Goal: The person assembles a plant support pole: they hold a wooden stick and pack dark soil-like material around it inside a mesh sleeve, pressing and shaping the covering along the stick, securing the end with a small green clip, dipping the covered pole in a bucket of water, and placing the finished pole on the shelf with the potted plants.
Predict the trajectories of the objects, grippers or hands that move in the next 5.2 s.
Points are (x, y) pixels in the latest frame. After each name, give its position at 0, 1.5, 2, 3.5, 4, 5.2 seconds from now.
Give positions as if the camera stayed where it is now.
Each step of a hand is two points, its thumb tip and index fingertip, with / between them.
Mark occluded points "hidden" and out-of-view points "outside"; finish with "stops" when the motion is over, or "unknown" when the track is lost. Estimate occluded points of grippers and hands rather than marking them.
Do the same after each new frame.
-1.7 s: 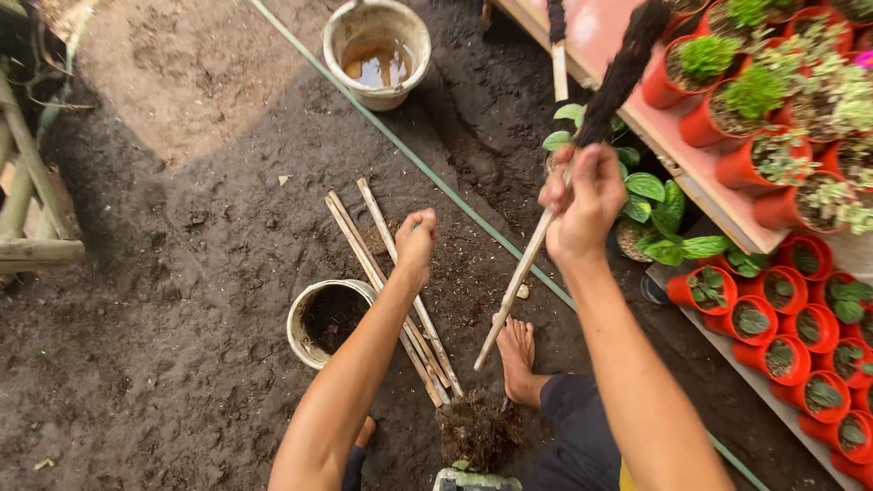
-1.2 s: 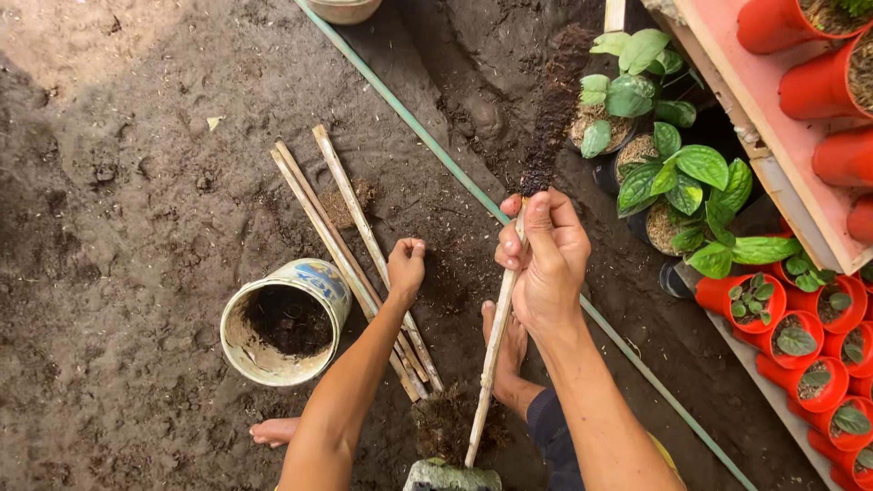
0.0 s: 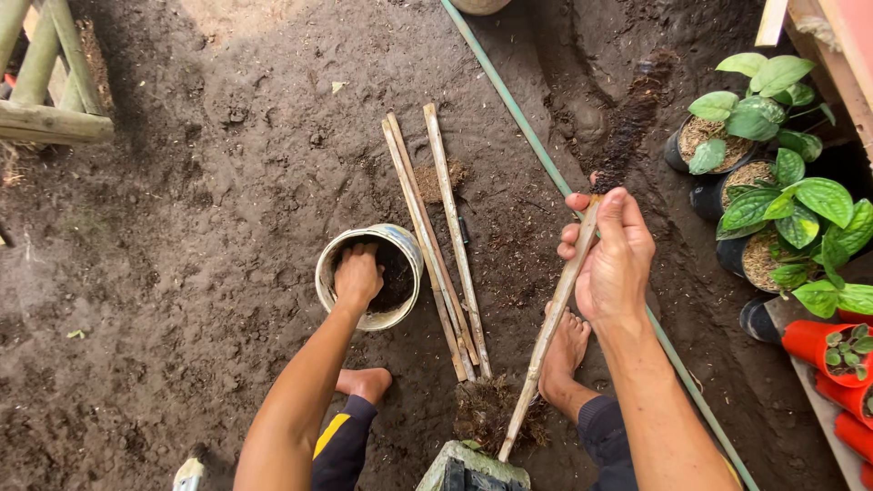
wooden stick with dark soil-covered end: (584, 245) (560, 262) (557, 258) (556, 268) (575, 269) (574, 276)
left hand: (379, 267)/(374, 248) (564, 204)/(553, 182) (562, 196)/(547, 182) (539, 206)/(543, 202) (505, 203)/(496, 191) (584, 214)/(574, 193)
right hand: (621, 193)/(597, 200) (584, 207)/(562, 186) (573, 204)/(547, 195) (578, 205)/(550, 213) (609, 201)/(580, 191) (593, 205)/(581, 207)

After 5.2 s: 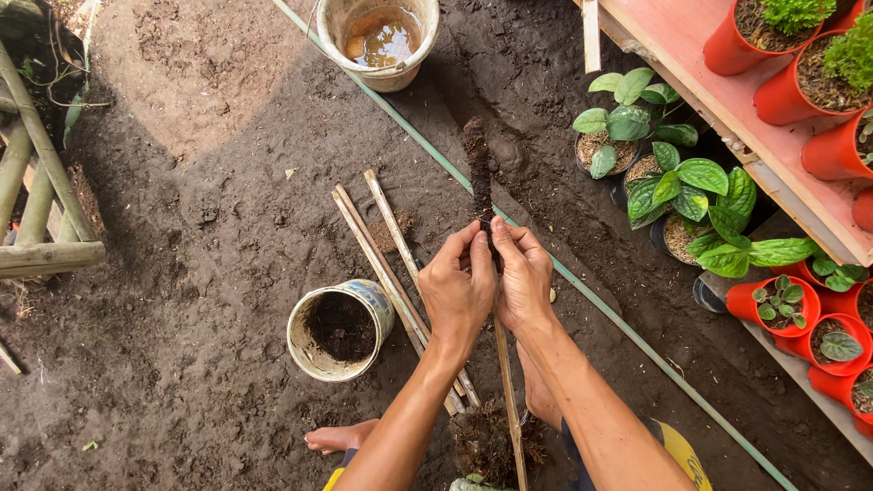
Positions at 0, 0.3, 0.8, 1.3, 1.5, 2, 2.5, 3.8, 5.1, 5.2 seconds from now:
left hand: (483, 235)/(474, 220) (478, 233)/(468, 218) (471, 236)/(466, 227) (474, 242)/(470, 228) (475, 238)/(472, 228) (474, 238)/(476, 226) (481, 240)/(478, 223) (347, 332)/(347, 318) (362, 318)/(358, 313) (362, 319)/(361, 311)
right hand: (501, 225)/(494, 229) (502, 226)/(487, 226) (485, 234)/(484, 221) (487, 226)/(483, 224) (489, 228)/(493, 216) (487, 226)/(480, 228) (496, 221)/(484, 224) (484, 232)/(481, 221) stops

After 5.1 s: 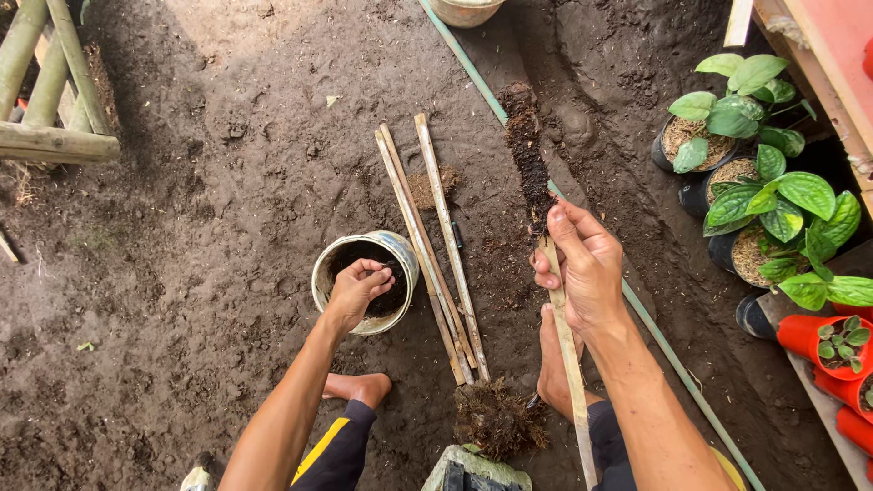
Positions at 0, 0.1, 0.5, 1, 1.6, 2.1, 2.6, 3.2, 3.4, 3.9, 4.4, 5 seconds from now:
left hand: (383, 272)/(380, 266) (383, 273)/(383, 264) (472, 250)/(470, 227) (544, 228)/(548, 204) (541, 223)/(544, 206) (515, 223)/(505, 203) (550, 232)/(552, 217) (543, 222)/(532, 211) (545, 228)/(538, 213) (549, 221)/(544, 213) (542, 223)/(538, 213) (548, 222)/(539, 206)
right hand: (558, 216)/(548, 208) (559, 214)/(548, 208) (562, 209)/(549, 204) (569, 207)/(554, 205) (557, 211)/(541, 212) (565, 205)/(552, 206) (574, 202)/(558, 205) (568, 206)/(554, 206) (569, 205)/(554, 205) (568, 206)/(552, 206) (562, 207)/(549, 204) (561, 208)/(560, 196)

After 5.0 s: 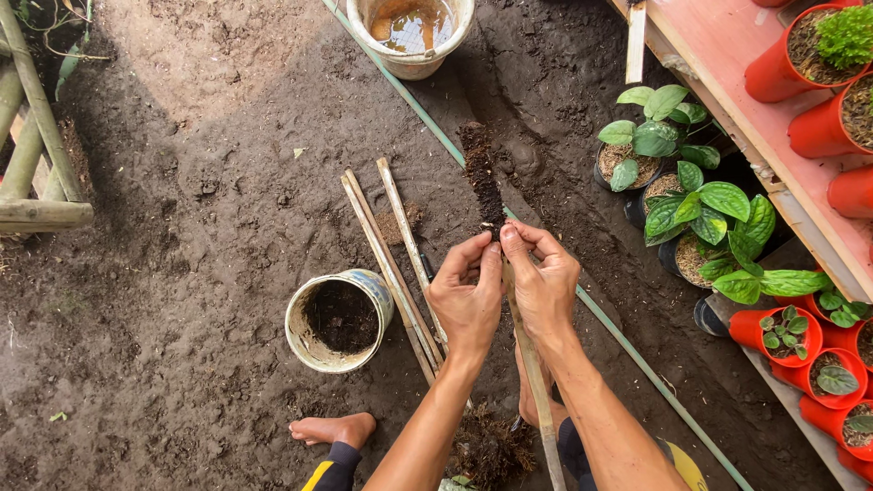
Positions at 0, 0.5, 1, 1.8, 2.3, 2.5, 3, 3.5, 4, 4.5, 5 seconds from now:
wooden stick with dark soil-covered end: (513, 296) (513, 305) (515, 307) (513, 300) (524, 294) (528, 285) (584, 250) (553, 246) (539, 251) (583, 199) outside
black thread spool with green core: (427, 267) (427, 267) (427, 267) (427, 267) (427, 267) (427, 267) (427, 267) (436, 271) (445, 275) (404, 269) hidden
left hand: (496, 246)/(487, 232) (487, 253)/(487, 231) (488, 252)/(486, 236) (488, 250)/(481, 235) (493, 251)/(489, 231) (469, 241)/(462, 212) (461, 306)/(450, 300) (433, 283)/(418, 256) (446, 292)/(434, 263) (409, 272)/(396, 227) (508, 445)/(601, 287)
right hand: (507, 233)/(507, 222) (499, 239)/(502, 225) (496, 241)/(499, 227) (494, 242)/(499, 227) (505, 238)/(508, 221) (518, 232)/(521, 215) (591, 201)/(597, 186) (552, 216)/(553, 198) (535, 213)/(534, 197) (589, 121)/(596, 89) (717, 71)/outside

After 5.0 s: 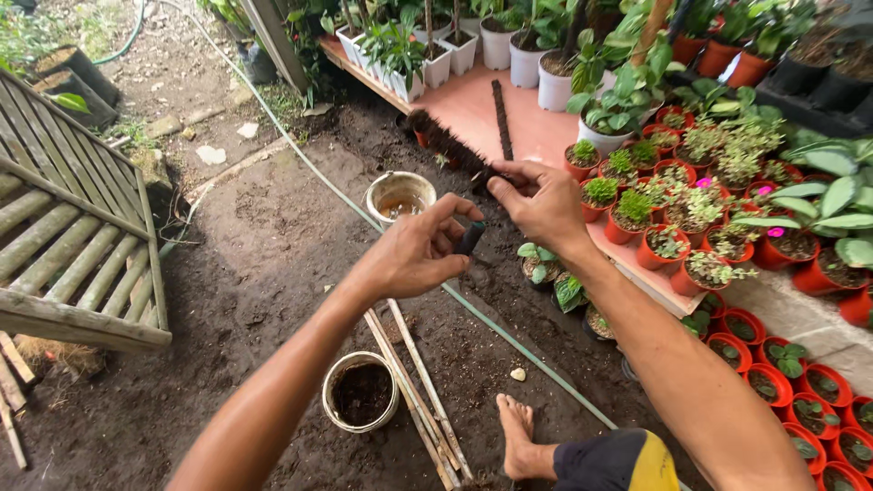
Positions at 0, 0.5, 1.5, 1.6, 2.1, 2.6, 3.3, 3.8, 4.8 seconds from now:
wooden stick with dark soil-covered end: (566, 218) (617, 273) (644, 294) (636, 288) (658, 266) (654, 269) (694, 282) (681, 302) (711, 296)
black thread spool with green core: (469, 239) (504, 213) (509, 206) (502, 197) (482, 274) (572, 385) (499, 298) (496, 210) (532, 350)
left hand: (461, 265)/(473, 218) (487, 243)/(513, 179) (491, 230)/(528, 182) (501, 215)/(534, 181) (507, 268)/(493, 266) (567, 342)/(546, 349) (537, 285)/(514, 306) (530, 240)/(491, 228) (560, 336)/(529, 346)
right hand: (495, 184)/(498, 166) (497, 244)/(501, 221) (539, 289)/(531, 266) (545, 274)/(539, 250) (577, 221)/(577, 204) (573, 228)/(575, 211) (584, 263)/(581, 243) (561, 308)/(551, 288) (591, 275)/(583, 252)

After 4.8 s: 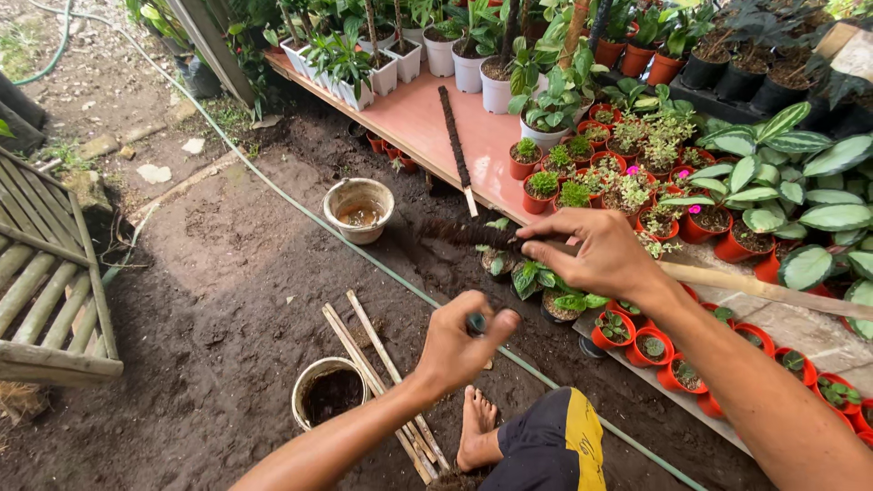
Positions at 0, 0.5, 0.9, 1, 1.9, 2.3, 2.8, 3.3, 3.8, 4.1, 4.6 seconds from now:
wooden stick with dark soil-covered end: (628, 263) (616, 270) (621, 266) (621, 268) (619, 272) (622, 276) (608, 284) (607, 295) (618, 290) (622, 285) (619, 301)
black thread spool with green core: (475, 323) (485, 284) (495, 250) (455, 219) (464, 296) (466, 236) (514, 328) (476, 311) (456, 249) (505, 321) (477, 313)
left hand: (508, 315)/(482, 328) (492, 263)/(479, 283) (487, 252)/(488, 245) (483, 247)/(454, 240) (502, 286)/(475, 307) (485, 261)/(456, 250) (508, 312)/(504, 309) (514, 314)/(492, 324) (494, 250)/(469, 262) (514, 324)/(501, 317) (512, 309)/(495, 323)
right hand: (528, 256)/(520, 236) (515, 271)/(505, 253) (517, 279)/(511, 263) (515, 292)/(505, 275) (519, 261)/(517, 242) (519, 301)/(515, 287) (520, 270)/(520, 258) (525, 257)/(522, 246) (522, 286)/(513, 276) (530, 269)/(530, 257) (526, 288)/(517, 262)

